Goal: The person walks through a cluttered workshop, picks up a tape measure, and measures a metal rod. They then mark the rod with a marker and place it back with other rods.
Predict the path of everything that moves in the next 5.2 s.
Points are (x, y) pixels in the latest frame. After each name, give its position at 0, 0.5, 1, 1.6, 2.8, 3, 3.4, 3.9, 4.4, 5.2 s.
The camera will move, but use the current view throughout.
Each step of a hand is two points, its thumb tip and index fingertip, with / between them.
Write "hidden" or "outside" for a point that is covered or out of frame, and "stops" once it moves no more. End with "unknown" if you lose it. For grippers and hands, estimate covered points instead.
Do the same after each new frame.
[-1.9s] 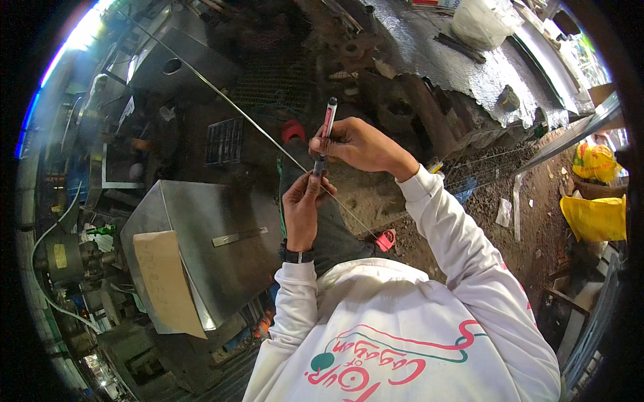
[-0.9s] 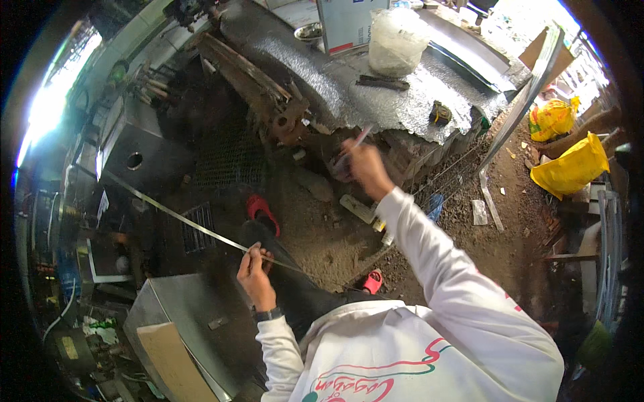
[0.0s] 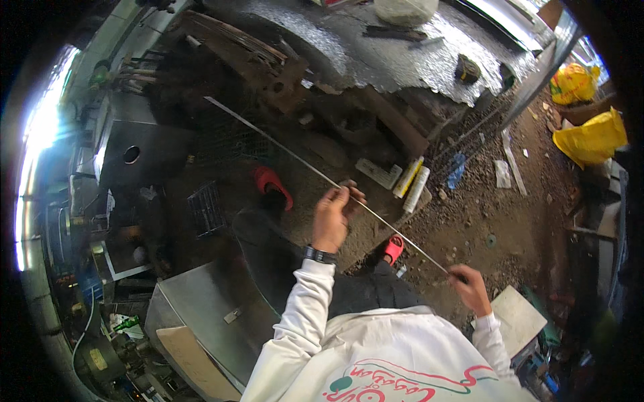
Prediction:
thin steel rod: (354, 199) (355, 228) (374, 224) (372, 216) (361, 176) (343, 150) (324, 122) (303, 105) (300, 97) (331, 91)
rusty bender lever with chrome handle: (287, 78) (270, 76) (300, 65) stops
left hand: (336, 185)/(345, 184) (259, 74)/(246, 70) (301, 117)/(307, 117) (299, 109)/(304, 108) (280, 138)/(293, 146) (263, 151)/(273, 156) (221, 118)/(227, 118) (232, 48)/(240, 42) (250, 54)/(253, 49) (251, 54)/(251, 51)
right hand: (450, 280)/(450, 274) (477, 330)/(478, 331) (450, 338)/(452, 339) (449, 337)/(451, 337) (453, 278)/(455, 276) (427, 239)/(431, 239) (359, 156)/(360, 153) (319, 122)/(322, 119) (328, 139)/(339, 120) (328, 125)/(337, 112)

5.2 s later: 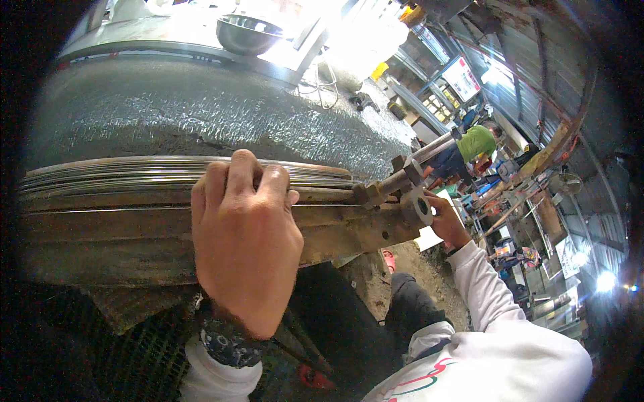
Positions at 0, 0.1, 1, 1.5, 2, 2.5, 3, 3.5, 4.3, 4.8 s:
thin steel rod: (322, 204) (324, 199) (373, 226) (374, 233) (381, 227) (381, 225) (358, 241) (357, 241) (373, 245) (363, 258)
left hand: (283, 191)/(277, 182) (282, 190)/(275, 181) (216, 220)/(205, 198) (216, 208)/(191, 204) (100, 251)/(96, 226) (144, 225)/(142, 208) (172, 218)/(167, 198) (183, 215)/(176, 203) (181, 226)/(175, 204) (181, 230)/(163, 205)
right hand: (414, 215)/(410, 199) (414, 212)/(410, 196) (423, 214)/(426, 206) (432, 215)/(435, 207) (440, 215)/(440, 207) (441, 213)/(442, 207) (446, 214)/(446, 208) (446, 216)/(448, 209) (439, 221)/(436, 218) (431, 231)/(423, 234)

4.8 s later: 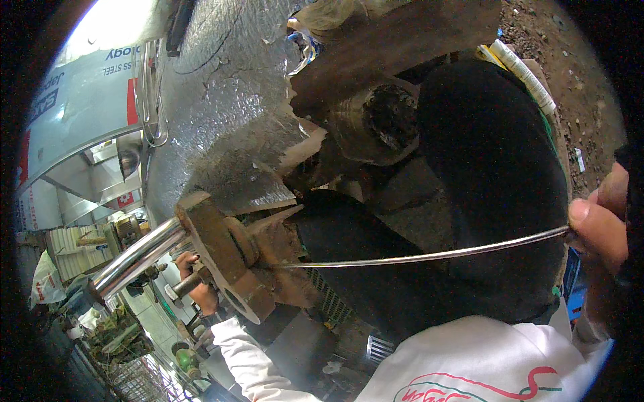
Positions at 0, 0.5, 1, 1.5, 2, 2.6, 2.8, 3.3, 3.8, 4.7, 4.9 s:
thin steel rod: (322, 264) (319, 265) (324, 253) (256, 282) stops
left hand: (207, 265)/(197, 260) (206, 265)/(197, 259) (209, 263)/(201, 257) (223, 242)/(210, 237) (228, 236)/(203, 217) (238, 237)/(204, 203) (237, 244)/(210, 209) (247, 244)/(217, 212) (244, 241)/(217, 208) (244, 235)/(217, 206) (245, 235)/(218, 205)
right hand: (576, 208)/(574, 186) (574, 211)/(573, 182) (593, 192)/(587, 146) unknown

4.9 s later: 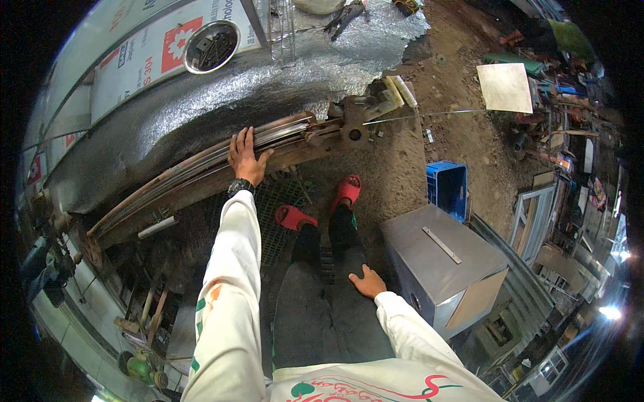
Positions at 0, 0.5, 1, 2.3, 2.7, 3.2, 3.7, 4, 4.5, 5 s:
thin steel rod: (376, 122) (376, 122) (376, 122) (369, 172) (279, 205) hidden hidden hidden (310, 169) (310, 162)
rusty bender lever with chrome handle: (353, 105) (353, 105) (357, 102) (399, 157) (386, 162) (376, 163) (372, 164) (361, 167) stops
left hand: (270, 151)/(252, 128) (269, 152)/(250, 128) (266, 154)/(247, 127) (287, 150)/(264, 128) (289, 144)/(267, 124) (288, 144)/(267, 123) (287, 146)/(268, 125) (283, 150)/(264, 131) (275, 155)/(255, 128) (274, 164)/(262, 131)
right hand: (350, 275)/(366, 264) (357, 258)/(367, 252) (373, 76)/(357, 97) (442, 154)/(426, 156) (431, 161)/(412, 161) (422, 163)/(403, 162) (422, 166)/(401, 162) (409, 174)/(387, 170) (398, 174)/(382, 174) (390, 174)/(374, 173)

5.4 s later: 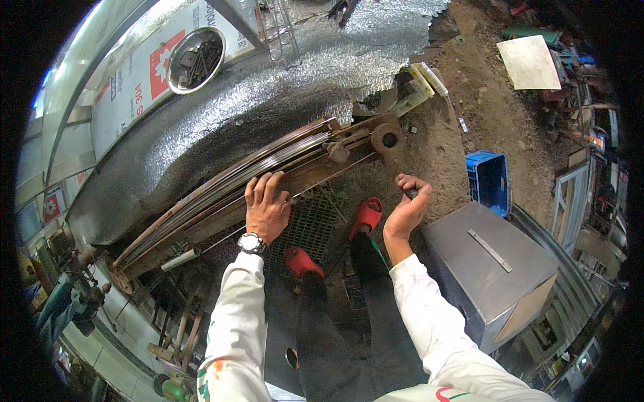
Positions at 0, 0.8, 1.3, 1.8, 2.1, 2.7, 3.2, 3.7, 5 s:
thin steel rod: (337, 174) (329, 167) (323, 166) (340, 171) (338, 174) (331, 172) (329, 170) (335, 171) (326, 183)
rusty bender lever with chrome handle: (399, 175) (387, 183) (392, 183) (414, 166) (400, 172) (381, 176) (395, 176) (413, 168) (401, 176)
left hand: (287, 203)/(285, 194) (277, 190)/(274, 185) (276, 187)/(273, 183) (291, 204)/(286, 199) (290, 207)/(276, 191) (284, 201)/(270, 181) (278, 200)/(264, 181) (285, 206)/(282, 199) (282, 216)/(277, 210)
right hand: (428, 186)/(408, 186) (422, 195)/(401, 190) (419, 190)/(398, 187) (441, 170)/(416, 168) (419, 182)/(400, 187) (397, 183)/(389, 197) (405, 180)/(399, 194) (438, 164)/(425, 183) (417, 165)/(427, 163)

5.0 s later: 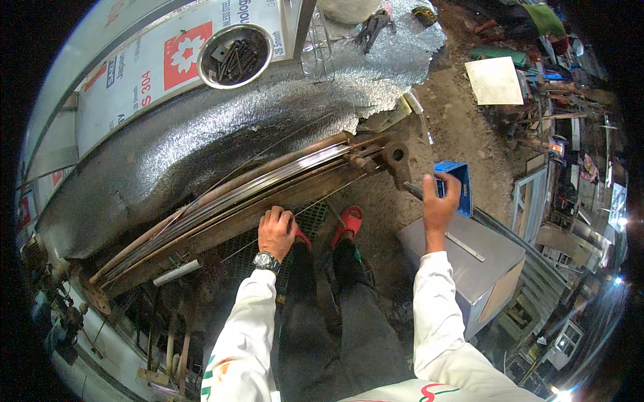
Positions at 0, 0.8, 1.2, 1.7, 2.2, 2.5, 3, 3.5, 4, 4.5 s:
thin steel rod: (337, 190) (353, 184) (354, 184) (404, 160) (492, 122) (489, 135) (564, 184) (598, 220) (574, 238) (558, 233)
rusty bender lever with chrome handle: (406, 185) (424, 176) (390, 125) (387, 125) (387, 125) (387, 125) (387, 125) hidden hidden hidden
left hand: (294, 221)/(290, 215) (294, 222)/(291, 217) (297, 221)/(294, 217) (336, 200)/(336, 194) (387, 243)/(380, 242) (446, 217)/(438, 215) (435, 209)/(424, 209) (577, 147)/(584, 135) (561, 176)/(559, 175) (563, 183)/(562, 183)
right hand: (423, 176)/(428, 175) (427, 181)/(438, 180) (404, 139)/(408, 115) (435, 147)/(429, 148) (499, 123)/(495, 123) (494, 136)/(490, 135) (566, 182)/(562, 181) (598, 226)/(601, 219) (574, 246)/(574, 238) (565, 241)/(565, 234)

